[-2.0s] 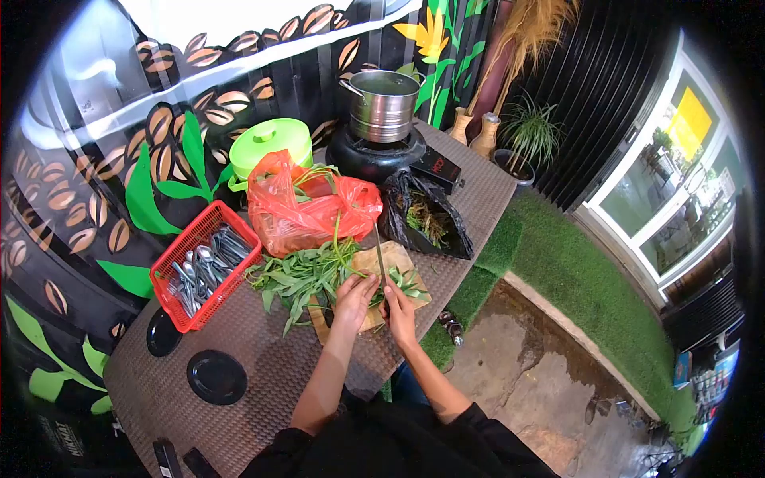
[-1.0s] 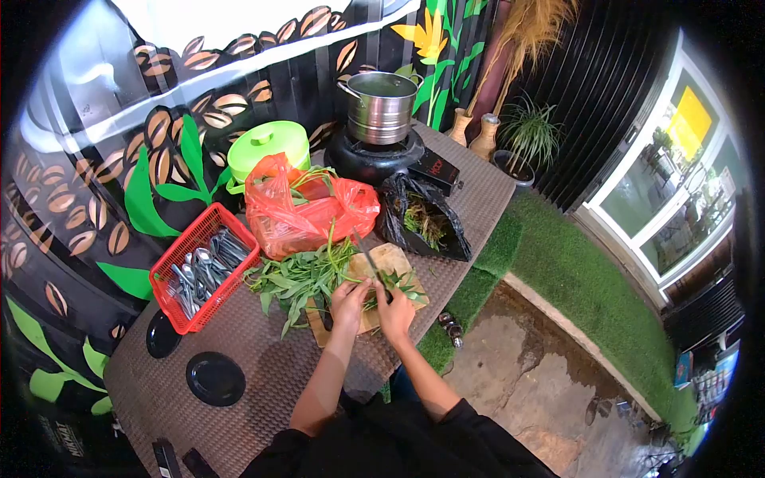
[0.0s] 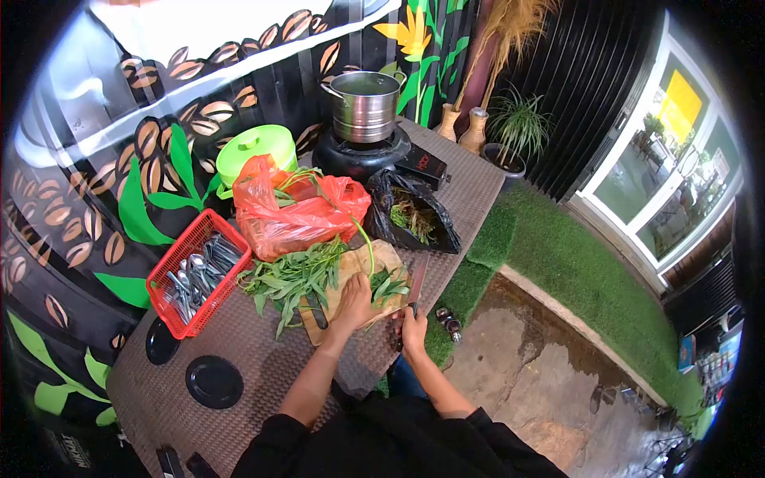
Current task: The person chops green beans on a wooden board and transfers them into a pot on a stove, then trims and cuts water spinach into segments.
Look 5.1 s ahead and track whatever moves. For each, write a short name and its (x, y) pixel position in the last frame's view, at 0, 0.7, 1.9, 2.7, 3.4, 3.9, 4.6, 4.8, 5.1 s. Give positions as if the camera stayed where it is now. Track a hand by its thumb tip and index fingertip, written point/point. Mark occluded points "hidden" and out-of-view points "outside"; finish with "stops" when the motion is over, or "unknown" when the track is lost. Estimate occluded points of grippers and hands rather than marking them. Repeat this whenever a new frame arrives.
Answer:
kitchen knife with black handle: (415, 293) (406, 296) (397, 294) (417, 258) (426, 267) (426, 265) (427, 271) (425, 274) (422, 280)
long water spinach stalk: (369, 249) (338, 249) (336, 247) (398, 262) (393, 295) (398, 278) (399, 282) stops
bunch of cut water spinach leaves: (386, 286) (343, 281) (345, 290) stops
left hand: (383, 304)/(368, 278) (333, 288)/(325, 267) (335, 277)/(328, 268) (380, 282)/(393, 275) (401, 275)/(399, 264) (407, 279)/(407, 268) stops
right hand: (408, 304)/(402, 309) (404, 310)/(398, 315) (398, 312)/(395, 317) (404, 283)/(401, 291) (439, 292)/(422, 288) (443, 283)/(431, 299) (447, 285)/(439, 305) (445, 288)/(427, 292) (441, 293)/(424, 285)

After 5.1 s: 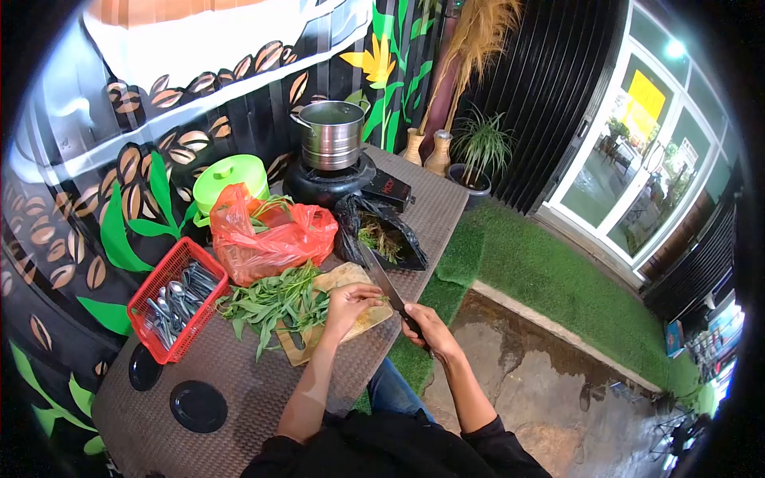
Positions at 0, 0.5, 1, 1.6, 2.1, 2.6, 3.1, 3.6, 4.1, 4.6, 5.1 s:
kitchen knife with black handle: (390, 293) (386, 297) (396, 289) (414, 285) (398, 291) (394, 287) (392, 294) (395, 291) (402, 292) (394, 293) (394, 298)
long water spinach stalk: (369, 299) (369, 301) (378, 298) (371, 283) (365, 288) (364, 287) (365, 292) (367, 293) (375, 287) (375, 294) (376, 294)
left hand: (376, 298)/(378, 287) (377, 297)/(363, 284) (397, 297)/(384, 274) (384, 286)/(386, 280) (377, 289)/(378, 285) (372, 287)/(375, 286) (380, 295)/(383, 291) (390, 300)/(392, 293) (381, 289)/(385, 286) (385, 297)/(390, 293) (371, 289)/(375, 285)
right hand: (408, 303)/(393, 298) (406, 309)/(391, 304) (412, 305)/(399, 300) (427, 307)/(408, 308) (415, 312)/(401, 299) (410, 312)/(395, 298) (409, 315)/(396, 300) (410, 311)/(396, 304) (416, 313)/(404, 316) (409, 313)/(400, 299) (407, 314)/(398, 299)

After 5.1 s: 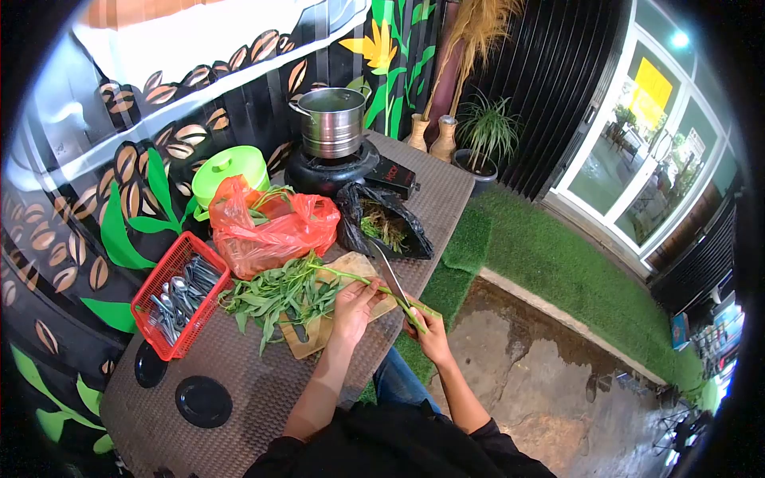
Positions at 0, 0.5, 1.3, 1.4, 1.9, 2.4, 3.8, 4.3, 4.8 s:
kitchen knife with black handle: (397, 290) (391, 288) (389, 284) (388, 284) (385, 285) (386, 282) (382, 282) (378, 284) (373, 284)
long water spinach stalk: (379, 287) (376, 291) (378, 291) (378, 291) (380, 295) (385, 298) (389, 302) stops
left hand: (373, 282)/(377, 278) (375, 288)/(379, 285) (368, 282)/(374, 277) (369, 283)/(374, 278) (370, 287)/(378, 283) (369, 287)/(373, 281) (361, 282)/(364, 280) stops
right hand: (410, 307)/(402, 292) (405, 306)/(394, 302) (406, 303)/(396, 312) (405, 303)/(394, 309) (399, 304)/(390, 309) (400, 300)/(395, 319) (396, 301)/(384, 306) (390, 304)/(381, 294) (388, 302)/(380, 290)

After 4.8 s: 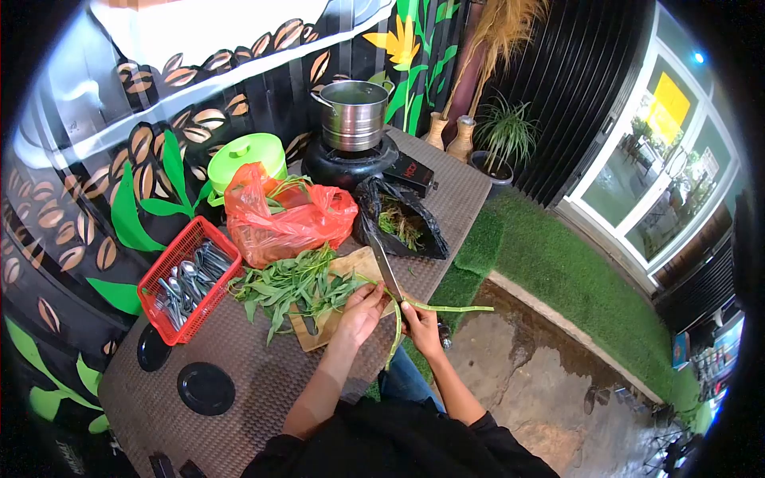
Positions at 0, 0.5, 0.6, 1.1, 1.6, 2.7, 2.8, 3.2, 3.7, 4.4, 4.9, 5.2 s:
kitchen knife with black handle: (390, 281) (395, 280) (394, 279) (396, 278) (391, 281) (385, 279) (384, 278) (381, 277) (382, 276) (373, 259) (318, 297) (349, 303)
long water spinach stalk: (404, 302) (409, 304) (410, 303) (410, 299) (407, 301) (403, 300) (403, 300) (401, 300) (403, 298) (396, 278) (322, 286) (326, 294)
left hand: (378, 285)/(380, 281) (376, 280)/(377, 277) (380, 283)/(380, 281) (382, 284)/(384, 280) (379, 283)/(378, 278) (376, 282)/(381, 283) (376, 282)/(381, 284) (378, 283)/(380, 284) (382, 289)/(379, 280) (356, 289)/(356, 283) (293, 275)/(288, 267) (303, 274)/(298, 265)
right hand: (404, 300)/(395, 287) (407, 299)/(399, 286) (407, 299)/(399, 287) (409, 296)/(402, 308) (402, 301)/(396, 288) (397, 298)/(391, 282) (397, 298)/(391, 283) (394, 295)/(386, 291) (395, 293)/(389, 279) (386, 271)/(382, 286) (335, 297)/(329, 311) (365, 308)/(358, 322)

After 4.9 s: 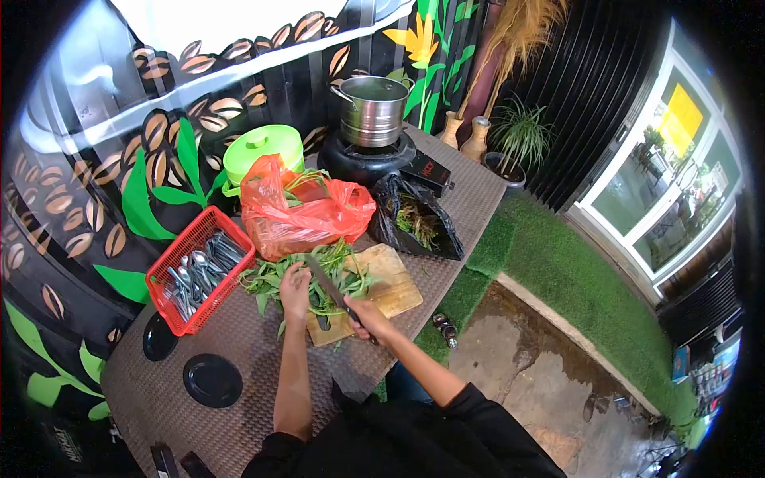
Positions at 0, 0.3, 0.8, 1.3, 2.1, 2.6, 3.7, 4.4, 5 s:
kitchen knife with black handle: (333, 293) (364, 301) (418, 299) (371, 312) (403, 299) (402, 299) (397, 291) (391, 286) (392, 282)
short green stem piece: hidden hidden (353, 249) (370, 238) (382, 298) (384, 294) stops
left hand: (309, 270)/(304, 261) (320, 269)/(315, 260) (358, 255)/(354, 256) (364, 242)/(366, 235) (388, 294)/(386, 290) stops
right hand: (351, 294)/(344, 308) (381, 306)/(372, 320) (429, 307)/(418, 318) (370, 321)/(371, 326) (407, 312)/(413, 316) (405, 310)/(414, 312) (401, 307)/(410, 307) (395, 300)/(405, 300) (396, 296)/(404, 297)

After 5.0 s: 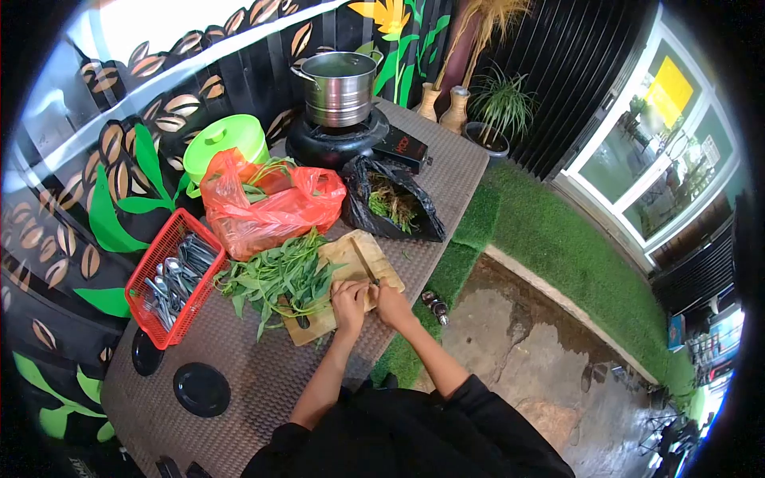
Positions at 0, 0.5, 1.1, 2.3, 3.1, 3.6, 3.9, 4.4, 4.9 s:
right hand: (374, 286)/(384, 287) (376, 289)/(385, 289) (370, 297)/(382, 297) (365, 300)/(377, 300) (375, 297)/(387, 296) (371, 290)/(382, 291) (370, 296)/(382, 296) (371, 298)/(381, 302) (366, 288)/(377, 289)

